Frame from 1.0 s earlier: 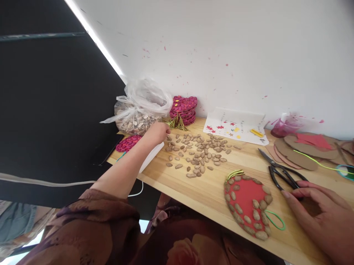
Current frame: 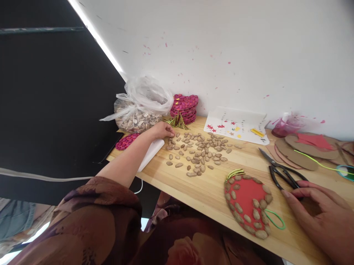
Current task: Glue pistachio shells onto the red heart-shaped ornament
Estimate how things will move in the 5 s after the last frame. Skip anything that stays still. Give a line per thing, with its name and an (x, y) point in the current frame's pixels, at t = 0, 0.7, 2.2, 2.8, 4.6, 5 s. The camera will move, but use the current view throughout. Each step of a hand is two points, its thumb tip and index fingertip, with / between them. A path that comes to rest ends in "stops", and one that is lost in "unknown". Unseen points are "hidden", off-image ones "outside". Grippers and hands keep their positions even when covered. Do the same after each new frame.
left hand: (173, 136)/(174, 136) (169, 138)/(172, 139) (200, 167)/(202, 165) (186, 174)/(190, 175) (144, 90)/(145, 90) (183, 123)/(184, 123)

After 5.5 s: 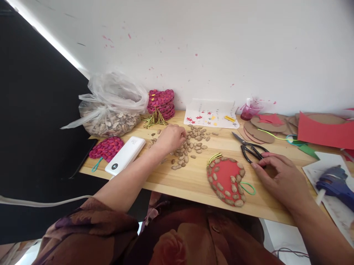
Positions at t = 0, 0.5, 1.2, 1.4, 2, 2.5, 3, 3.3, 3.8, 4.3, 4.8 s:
black scissors: (248, 147) (248, 147) (248, 147) (248, 147) (248, 147) (248, 147) (248, 147) (248, 149) (252, 150) (233, 185) (214, 189)
pistachio shell: hidden hidden hidden hidden hidden (164, 160) (165, 159) (168, 157) (174, 154) (195, 168) (197, 170)
left hand: (182, 138)/(184, 137) (180, 137)/(183, 138) (178, 135)/(177, 135) (174, 142)/(174, 141) (167, 156)/(168, 156) (164, 152)/(167, 154) (165, 156)/(167, 156) (165, 156)/(167, 156) (175, 154)/(174, 153) (194, 167)/(193, 160) (194, 172)/(193, 165)
right hand: (256, 163)/(260, 165) (256, 163)/(260, 165) (256, 163)/(260, 165) (256, 163)/(259, 165) (255, 163)/(260, 164) (255, 163)/(260, 164) (256, 163)/(260, 165) (256, 160)/(261, 160) (257, 159)/(260, 154) (225, 196)/(238, 194) (209, 198)/(224, 198)

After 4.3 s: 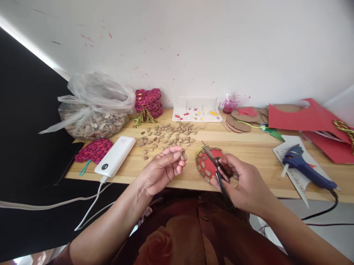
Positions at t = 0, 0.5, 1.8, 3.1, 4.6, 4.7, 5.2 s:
black scissors: (216, 166) (201, 173) (196, 176) (204, 164) (208, 172) (209, 170) (233, 146)
pistachio shell: (183, 155) (184, 157) (178, 159) (172, 163) (170, 166) (170, 166) hidden
left hand: (181, 155)/(181, 150) (182, 159)/(181, 154) (179, 165)/(176, 158) (170, 163)/(172, 158) (166, 163)/(170, 161) (168, 164)/(171, 164) (159, 158)/(163, 157)
right hand: (210, 177)/(221, 174) (197, 182)/(210, 180) (192, 182)/(209, 185) (198, 170)/(215, 176) (201, 178)/(221, 185) (202, 178)/(222, 184) (228, 152)/(236, 158)

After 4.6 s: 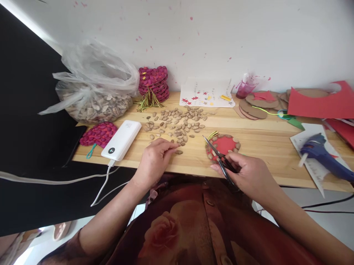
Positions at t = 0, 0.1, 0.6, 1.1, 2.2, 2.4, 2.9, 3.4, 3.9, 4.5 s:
black scissors: (221, 160) (222, 157) (248, 134) (253, 127) stops
left hand: (175, 149)/(180, 147) (178, 150)/(181, 150) (168, 143)/(172, 142) (168, 134)/(170, 135) (190, 115)/(193, 115) (192, 114)/(196, 115) (190, 119)/(193, 119) (188, 119)/(192, 120) (189, 115)/(190, 116) (178, 134)/(178, 131)
right hand: (214, 165)/(235, 173) (215, 165)/(236, 172) (242, 139)/(250, 146) (252, 132)/(257, 135) (263, 128)/(260, 124) (262, 129)/(259, 124) (262, 128)/(260, 124) (269, 130)/(268, 123) (329, 160)/(331, 150) (328, 163)/(328, 148)

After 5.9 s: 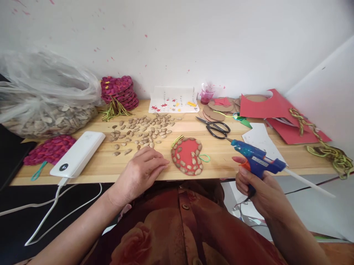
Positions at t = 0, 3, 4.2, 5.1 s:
blue hot glue gun: (257, 159) (233, 141) (231, 143) (232, 143)
left hand: (166, 166)/(171, 164) (113, 153)/(116, 154) (195, 142)/(194, 144) (186, 144)/(186, 145)
right hand: (238, 166)/(235, 162) (219, 149)/(220, 157) (221, 148)/(217, 148) (223, 148)/(218, 149)

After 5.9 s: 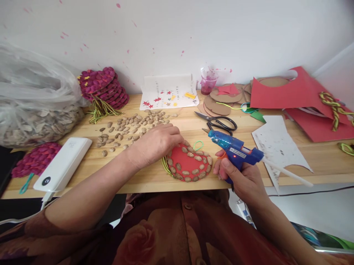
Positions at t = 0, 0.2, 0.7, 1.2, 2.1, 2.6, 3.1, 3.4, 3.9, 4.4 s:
blue hot glue gun: (236, 150) (236, 150) (233, 151) (240, 180) (242, 202) (239, 198) (237, 194) (238, 195) (234, 201) (233, 200)
pistachio shell: hidden hidden hidden (182, 155) (178, 175) (178, 175) (178, 174) (175, 170) stops
left hand: (180, 142)/(184, 145) (186, 147)/(185, 149) (185, 147)/(186, 150) (184, 160)/(182, 159) (180, 182)/(181, 174) (179, 182)/(180, 174) (180, 181)/(180, 175) (177, 177)/(176, 173) stops
right hand: (222, 157)/(218, 157) (222, 158)/(217, 157) (220, 160)/(215, 158) (232, 196)/(218, 191) (232, 221)/(216, 224) (229, 216)/(215, 220) (227, 210)/(215, 215) (227, 210)/(215, 214) (222, 216)/(215, 224) (219, 215)/(210, 219)

